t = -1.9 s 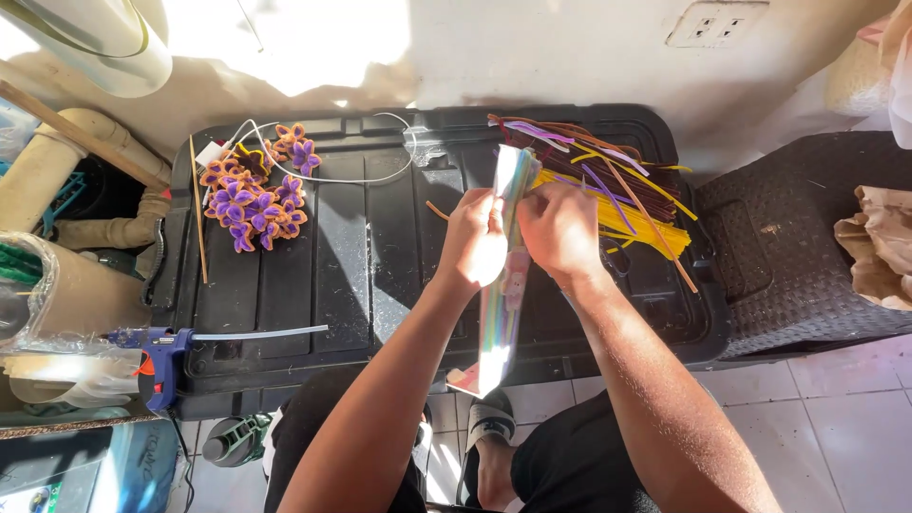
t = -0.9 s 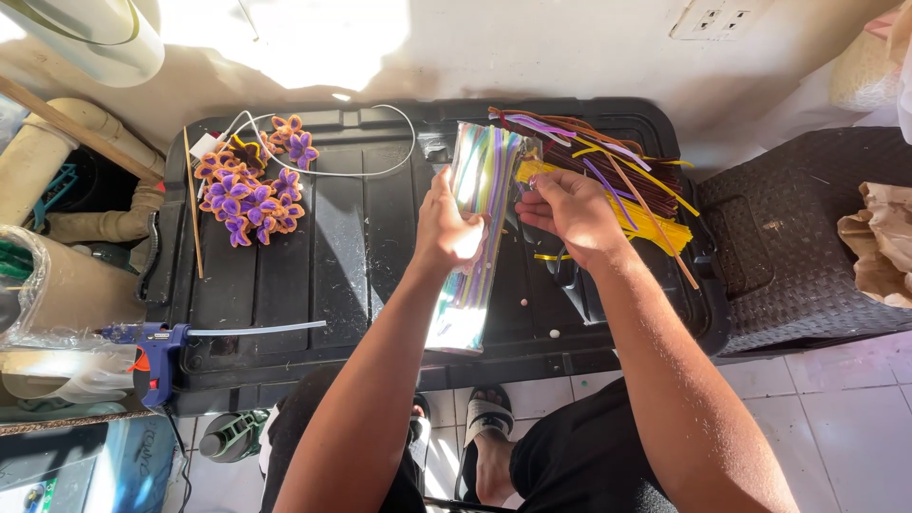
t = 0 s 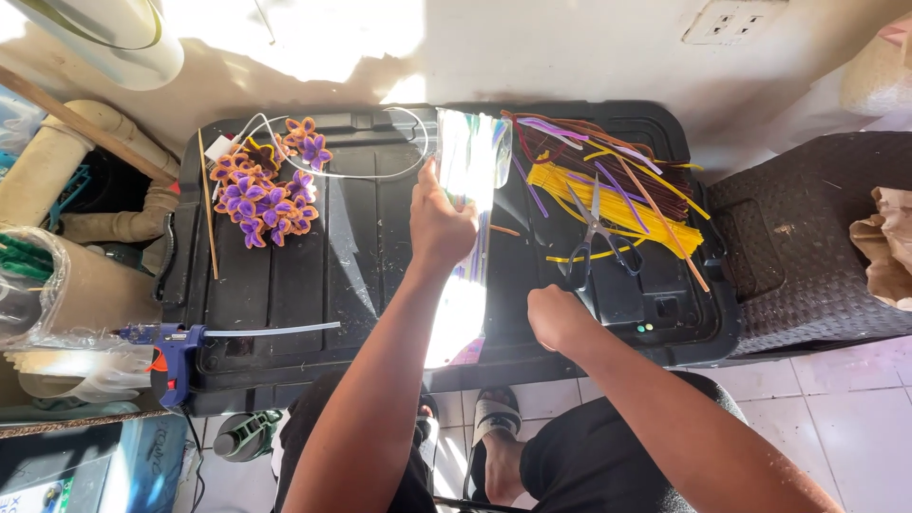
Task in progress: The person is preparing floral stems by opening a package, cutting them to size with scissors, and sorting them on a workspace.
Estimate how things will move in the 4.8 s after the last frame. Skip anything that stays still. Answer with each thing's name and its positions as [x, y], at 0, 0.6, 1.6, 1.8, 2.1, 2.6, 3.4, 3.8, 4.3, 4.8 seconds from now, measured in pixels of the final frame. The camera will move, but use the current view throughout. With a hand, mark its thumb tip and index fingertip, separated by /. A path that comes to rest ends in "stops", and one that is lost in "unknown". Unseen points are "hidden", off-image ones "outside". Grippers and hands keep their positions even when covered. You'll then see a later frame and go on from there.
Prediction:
clear package of pastel pipe cleaners: [465, 239] [468, 238] [468, 242] [478, 235] [483, 236] [501, 234] stops
left hand: [468, 208]/[431, 160] [475, 206]/[434, 159] [480, 210]/[462, 186] [483, 209]/[475, 193] [501, 211]/[495, 205] [525, 184]/[514, 208] [532, 201]/[514, 198] [519, 194]/[512, 204] [520, 192]/[508, 197] [529, 195]/[521, 201]
right hand: [548, 330]/[553, 340] [587, 318]/[584, 324] [579, 260]/[581, 263] [519, 216]/[507, 206] [537, 192]/[532, 186] [546, 182]/[546, 193] [540, 180]/[536, 191] [550, 181]/[547, 190] [541, 187]/[533, 176] [540, 184]/[537, 173]

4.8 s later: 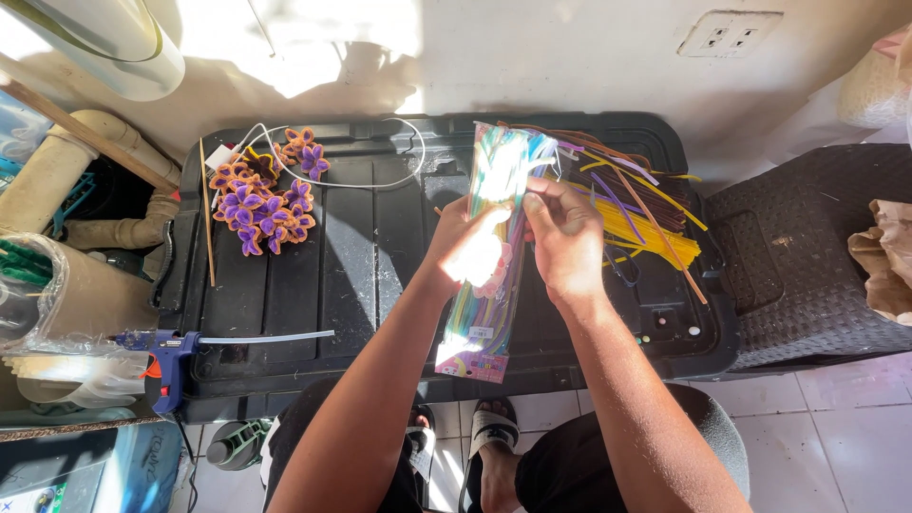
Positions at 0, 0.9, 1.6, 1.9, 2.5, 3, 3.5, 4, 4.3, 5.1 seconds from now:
clear package of pastel pipe cleaners: [493, 252] [497, 254] [506, 261] [504, 258] [511, 263] [507, 264] [504, 266] [478, 281] [476, 285] [484, 279]
left hand: [519, 209]/[512, 215] [521, 210]/[506, 218] [523, 216]/[523, 222] [518, 203]/[514, 204] [513, 208]/[517, 213] [505, 202]/[511, 209] [524, 215]/[506, 224] [487, 214]/[486, 222] [486, 222]/[486, 225] [512, 214]/[503, 226]
right hand: [530, 198]/[527, 187] [530, 202]/[530, 192] [552, 193]/[538, 197] [546, 190]/[534, 196] [533, 200]/[538, 195] [532, 206]/[531, 208] [530, 202]/[518, 214] [495, 228]/[495, 228] [490, 237]/[495, 232] [514, 214]/[503, 227]

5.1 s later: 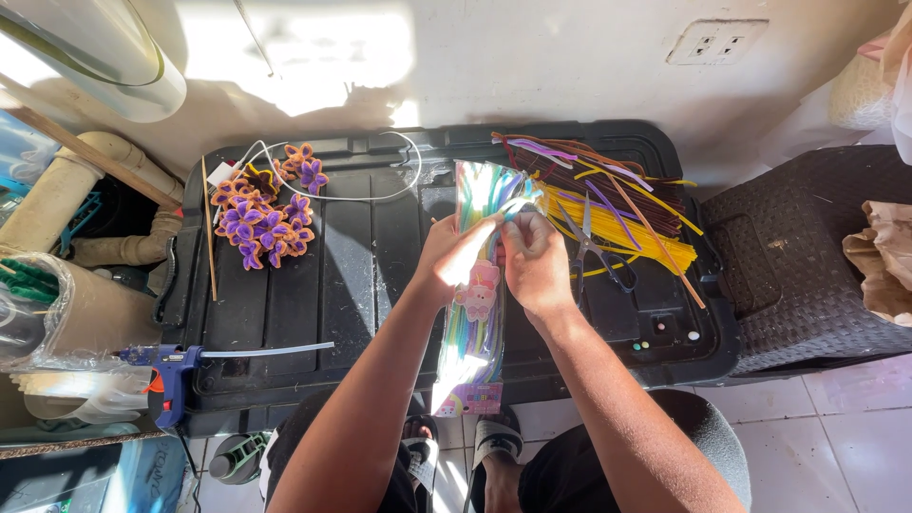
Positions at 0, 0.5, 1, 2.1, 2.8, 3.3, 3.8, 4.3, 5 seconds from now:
clear package of pastel pipe cleaners: [479, 288] [483, 286] [484, 286] [490, 285] [494, 287] [502, 284] [508, 281] [503, 271] [503, 270]
left hand: [505, 223]/[497, 235] [512, 225]/[496, 233] [492, 210]/[495, 232] [499, 205]/[506, 221] [502, 216]/[493, 236] [493, 233]/[493, 236] [494, 233]/[501, 236] [487, 208]/[491, 229] [500, 214]/[499, 221]
right hand: [507, 223]/[497, 236] [516, 218]/[501, 228] [512, 223]/[500, 221] [496, 218]/[501, 227] [509, 218]/[501, 233] [529, 216]/[522, 227] [539, 214]/[541, 229] [538, 203]/[531, 227] [537, 203]/[534, 221]

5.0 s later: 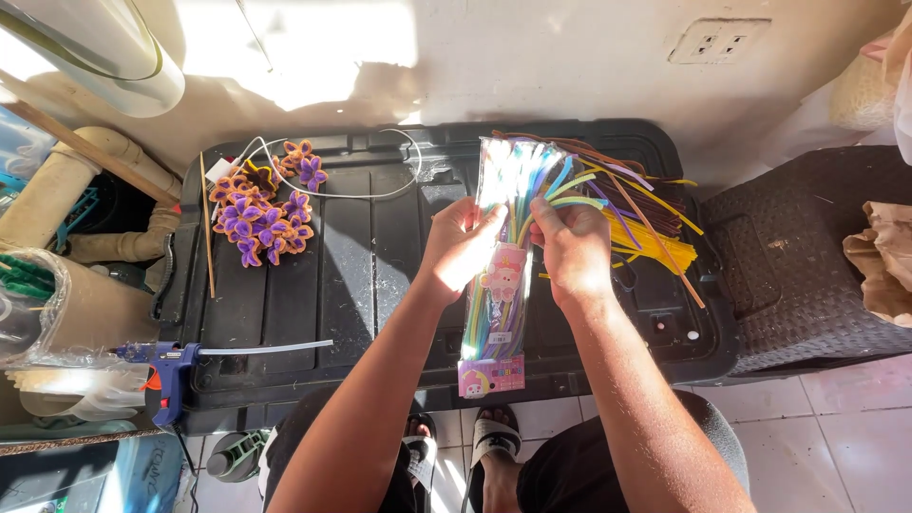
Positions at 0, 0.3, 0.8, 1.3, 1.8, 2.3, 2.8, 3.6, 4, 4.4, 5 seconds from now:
left hand: [501, 212]/[500, 218] [511, 214]/[500, 214] [520, 213]/[497, 215] [493, 207]/[487, 219] [498, 207]/[500, 211] [513, 203]/[532, 213] [484, 189]/[510, 199] [488, 186]/[513, 206] [487, 187]/[514, 203] [487, 187]/[512, 203] [466, 196]/[490, 213]
right hand: [538, 201]/[534, 219] [539, 199]/[530, 222] [535, 202]/[526, 193] [533, 205]/[534, 196] [527, 210]/[526, 208] [520, 210]/[537, 209] [524, 201]/[529, 196] [531, 209]/[535, 207] [529, 212]/[528, 209] [528, 212]/[526, 210] [520, 221]/[517, 210]

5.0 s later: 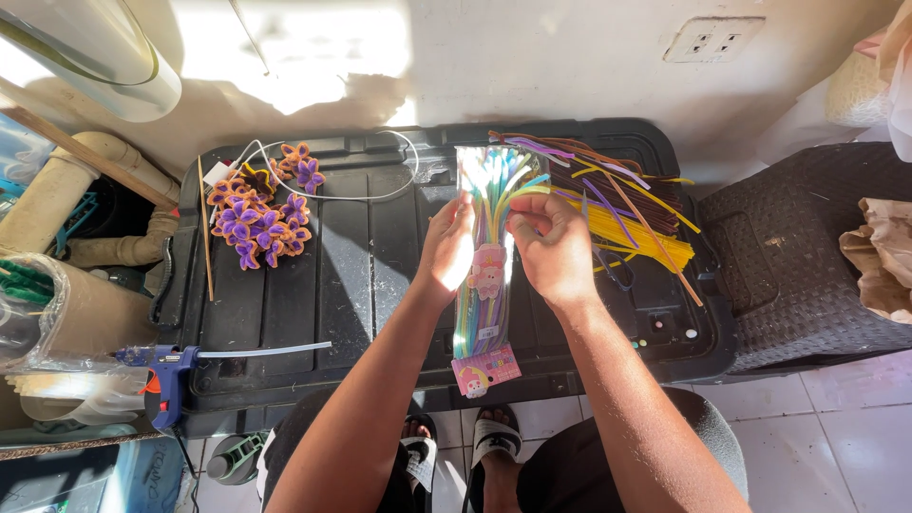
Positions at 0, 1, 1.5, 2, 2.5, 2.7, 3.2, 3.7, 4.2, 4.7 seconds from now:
clear package of pastel pipe cleaners: [486, 271] [498, 274] [493, 272] [458, 294] [470, 292] [465, 293] [433, 282] [390, 294] [385, 285] [385, 285]
pale yellow-green pipe cleaners: hidden hidden hidden hidden hidden [499, 235] [561, 193] [556, 274] [534, 345] [460, 345]
left hand: [463, 196]/[487, 213] [492, 200]/[503, 215] [479, 212]/[489, 206] [466, 230]/[470, 235] [487, 255]/[479, 230] [480, 256]/[476, 233] [443, 240]/[432, 221] [401, 202]/[369, 184] [474, 231]/[500, 244] [465, 237]/[488, 251]
right hand: [517, 220]/[513, 210] [516, 211]/[523, 212] [512, 211]/[505, 193] [486, 230]/[487, 233] [510, 220]/[505, 227] [531, 202]/[521, 206] [633, 173]/[627, 166] [572, 198]/[567, 198] [482, 265]/[474, 273] [498, 241]/[492, 218]

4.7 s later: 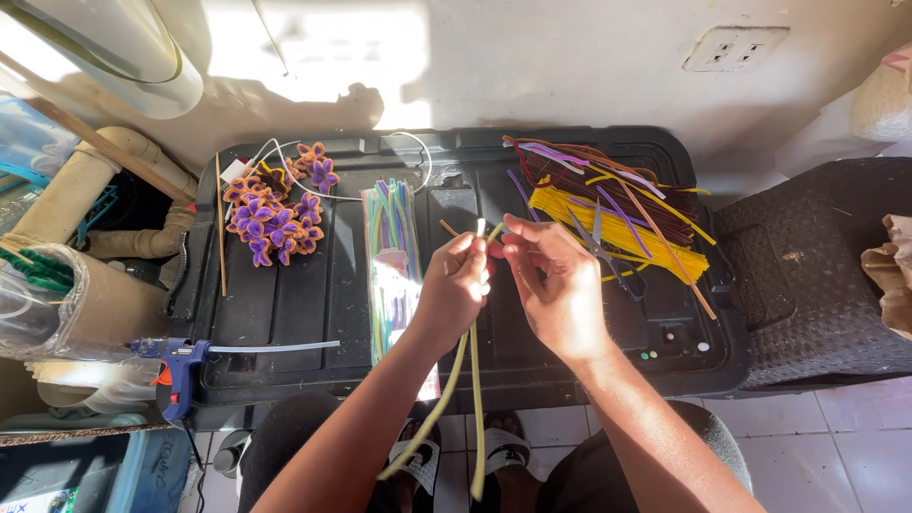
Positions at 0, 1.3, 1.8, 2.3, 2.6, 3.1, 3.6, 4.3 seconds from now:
pale yellow-green pipe cleaners: [469, 349] [471, 348] [466, 349] [483, 315] [436, 270] [479, 291] [456, 281] [479, 294]
left hand: [477, 241]/[499, 255] [501, 257]/[513, 285] [507, 243]/[512, 279] [450, 218]/[480, 237] [323, 176]/[356, 178] [492, 272]/[502, 287] [458, 248]/[465, 278] [491, 254]/[506, 273]
right hand: [510, 246]/[505, 223] [520, 246]/[515, 239] [524, 243]/[514, 218] [497, 245]/[479, 235] [487, 294]/[469, 316] [514, 279]/[506, 296] [513, 255]/[506, 251] [516, 239]/[509, 235]

